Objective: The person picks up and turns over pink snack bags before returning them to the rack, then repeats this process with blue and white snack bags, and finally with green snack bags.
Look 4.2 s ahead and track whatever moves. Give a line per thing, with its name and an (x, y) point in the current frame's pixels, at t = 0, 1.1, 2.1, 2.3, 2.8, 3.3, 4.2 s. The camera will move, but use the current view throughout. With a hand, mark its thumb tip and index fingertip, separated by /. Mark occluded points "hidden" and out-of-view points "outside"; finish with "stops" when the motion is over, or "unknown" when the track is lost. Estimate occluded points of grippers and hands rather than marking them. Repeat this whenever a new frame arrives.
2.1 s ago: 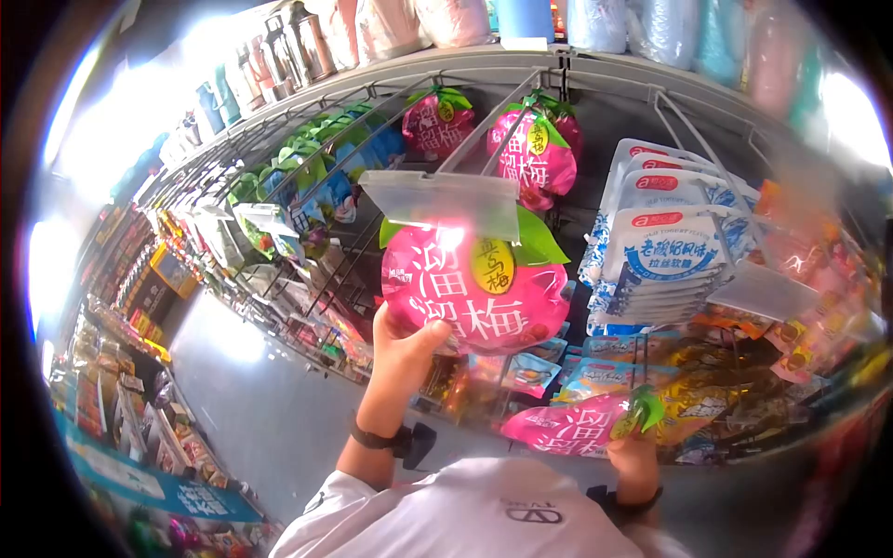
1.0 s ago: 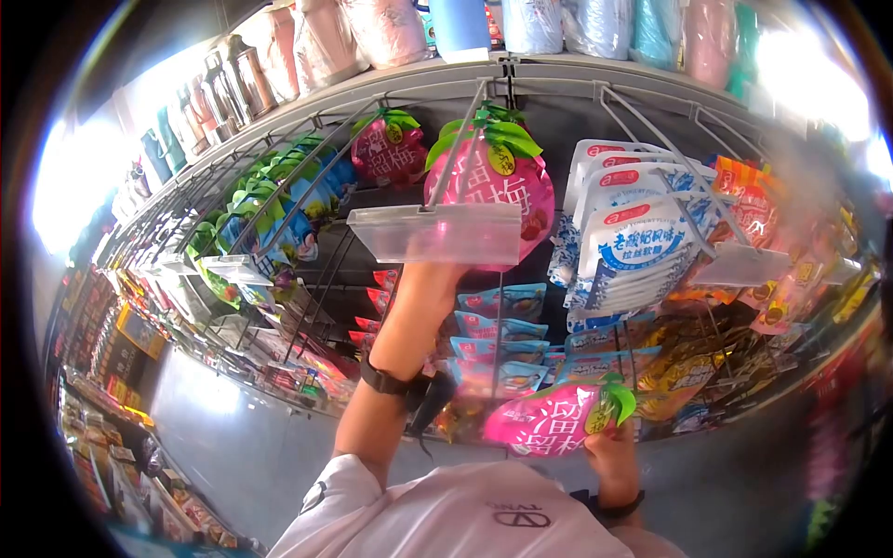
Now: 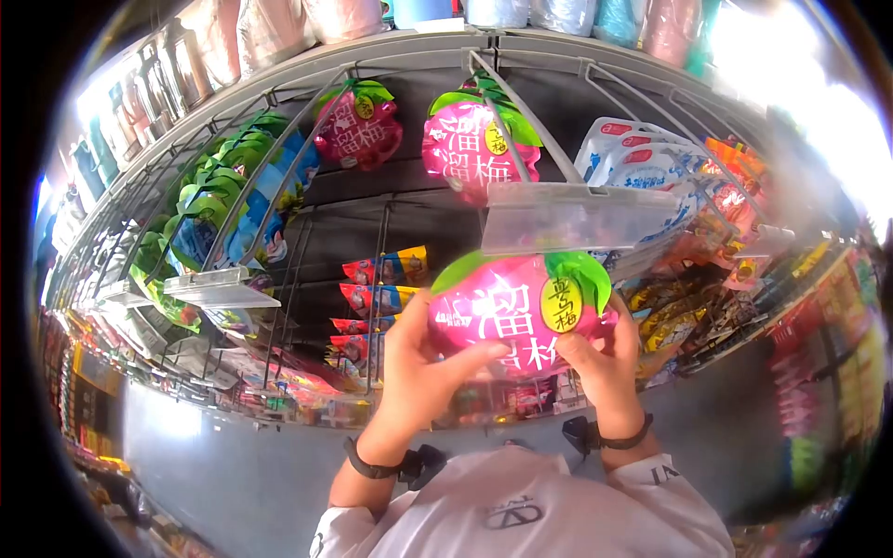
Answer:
pink plum snack bag: (519, 315) (494, 228) (480, 161) stops
left hand: (502, 343)/(472, 291) (476, 245)/(460, 224) (406, 355)/(404, 337) (366, 383)/(367, 374) (302, 418)/(302, 412) (275, 431)/(274, 425) (293, 415)/(296, 412)
right hand: (556, 342)/(573, 284) (548, 273)/(547, 250) (500, 276)/(511, 256) (440, 302)/(447, 275) (355, 250)/(354, 248) (365, 159)/(357, 161) (335, 149)/(335, 151)

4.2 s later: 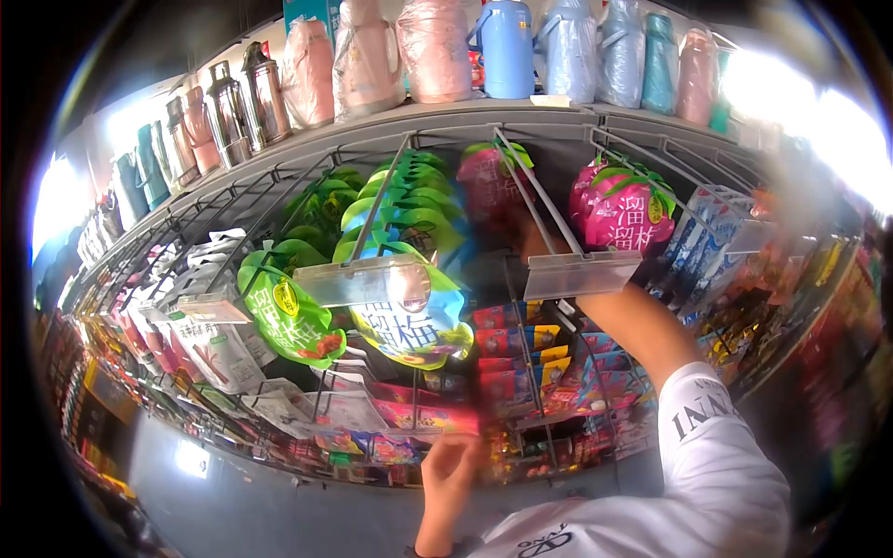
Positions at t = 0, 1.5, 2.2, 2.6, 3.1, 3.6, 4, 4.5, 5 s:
pink plum snack bag: (494, 183) (609, 338) (688, 393) (729, 368) (742, 374) (752, 386) (751, 381) (768, 364) (761, 375)
left hand: (474, 446)/(473, 443) (624, 439)/(591, 416) (704, 424)/(682, 411) (742, 395)/(716, 379) (749, 394)/(738, 387) (760, 396)/(750, 392) (761, 393)/(756, 389) (775, 415)/(769, 372) (769, 402)/(763, 391)
right hand: (497, 198)/(490, 201) (677, 367)/(650, 351) (725, 443)/(733, 416) (759, 391)/(753, 362) (766, 396)/(757, 385) (773, 404)/(763, 393) (775, 400)/(769, 380) (793, 417)/(771, 360) (768, 428)/(782, 392)

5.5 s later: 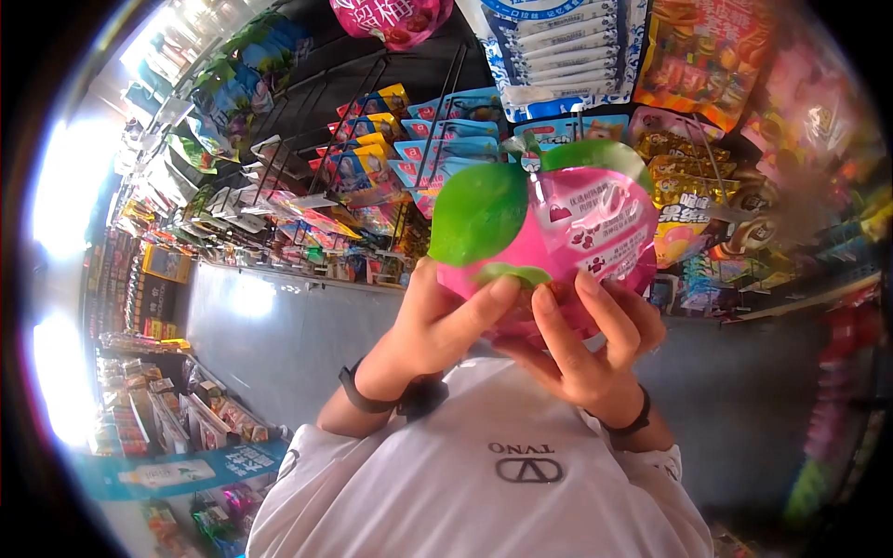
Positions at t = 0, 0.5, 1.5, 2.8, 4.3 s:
pink plum snack bag: (544, 237) (605, 204) (393, 171) (352, 73) (371, 13)
left hand: (502, 288)/(521, 267) (535, 324)/(538, 239) (344, 189)/(347, 177) (269, 125)/(277, 102) (117, 274)/(106, 256)
right hand: (510, 332)/(537, 299) (588, 282)/(630, 220) (382, 181)/(396, 156) (307, 65)/(332, 45) (137, 227)/(138, 177)

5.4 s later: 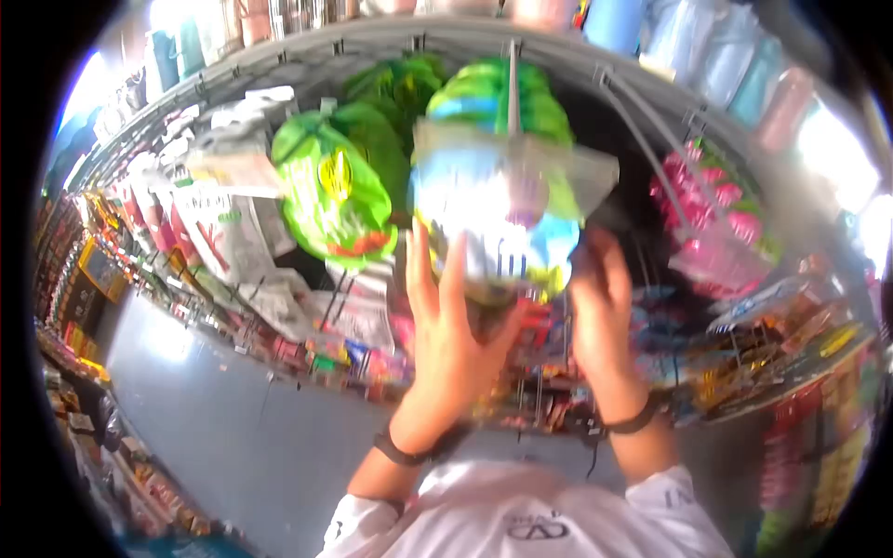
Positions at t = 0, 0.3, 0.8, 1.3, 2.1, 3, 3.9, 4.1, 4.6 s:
blue snack bag with round-eyed cat face: (495, 223) (506, 258) (481, 278) (458, 291) (360, 364) (600, 452) (603, 459) (579, 491) (412, 521)
blue snack bag with angry cat face: hidden hidden hidden (559, 236) (510, 348) (697, 444) (696, 504) (653, 529) outside
left hand: (509, 308)/(457, 232) (504, 311)/(453, 233) (462, 333)/(437, 271) (424, 361)/(410, 321) (369, 416)/(349, 388) (652, 491)/(633, 471) (624, 519)/(618, 500) (611, 542)/(598, 520) outside/(436, 557)
right hand: (573, 262)/(580, 226) (533, 266)/(548, 221) (515, 265)/(531, 227) (536, 308)/(548, 258) (545, 411)/(557, 341) (666, 499)/(707, 451) (671, 534)/(723, 480) outside/(667, 524) outside

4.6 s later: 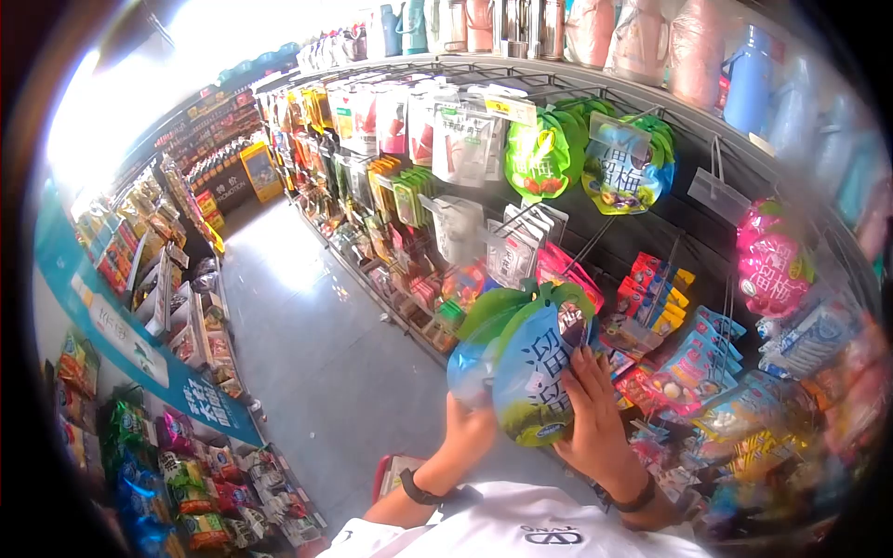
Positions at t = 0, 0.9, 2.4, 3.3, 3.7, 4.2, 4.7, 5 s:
blue snack bag with round-eyed cat face: (491, 349) (522, 359) (567, 356) (562, 327) (552, 346) (544, 350) (537, 343) (531, 338)
blue snack bag with angry cat face: (544, 365) (670, 349) (680, 355) (652, 361) (625, 366) (586, 370) (580, 379) (628, 352)
left hand: (487, 388)/(496, 367) (513, 397)/(495, 365) (553, 415)/(539, 368) (545, 351)/(533, 321) (527, 356)/(546, 345) (548, 391)/(567, 370) (552, 389)/(554, 368) (538, 376)/(535, 360)
right hand: (561, 426)/(557, 376) (675, 396)/(690, 366) (673, 404)/(697, 379) (639, 404)/(655, 378) (627, 393)/(651, 356) (624, 394)/(621, 387) (619, 392)/(614, 368) (652, 381)/(657, 358)

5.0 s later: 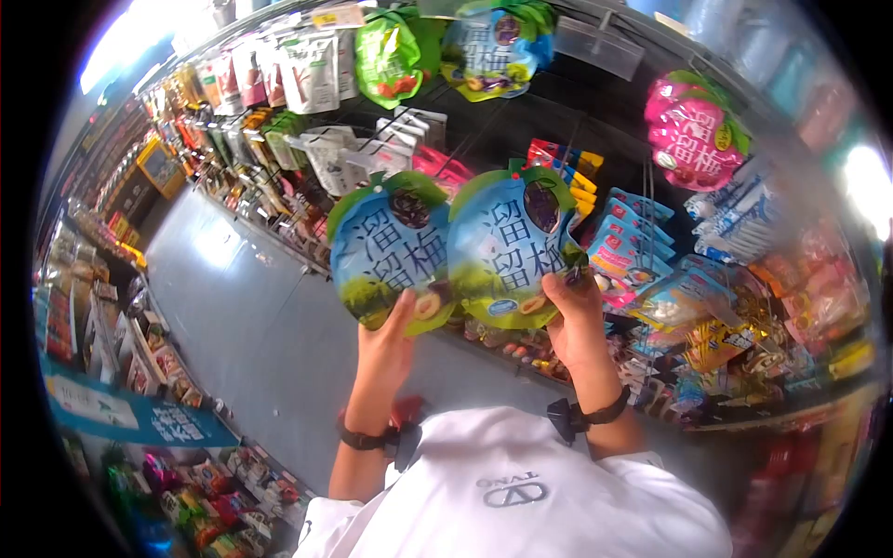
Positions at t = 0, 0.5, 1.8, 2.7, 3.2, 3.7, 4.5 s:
blue snack bag with round-eyed cat face: (392, 254) (371, 252) (588, 268) (613, 308) (577, 228) (439, 208) (527, 211)
blue snack bag with angry cat face: (513, 248) (569, 253) (696, 290) (723, 314) (757, 312) (666, 239) (591, 157)
left hand: (408, 297)/(406, 278) (362, 308)/(373, 275) (589, 314)/(581, 291) (610, 325)/(633, 318) (591, 258)/(604, 258) (423, 233)/(469, 223) (507, 222)/(520, 205)
right hand: (549, 280)/(555, 251) (604, 288)/(600, 260) (694, 327)/(705, 306) (743, 338)/(731, 309) (734, 318)/(727, 296) (675, 274)/(662, 236) (599, 180)/(617, 167)

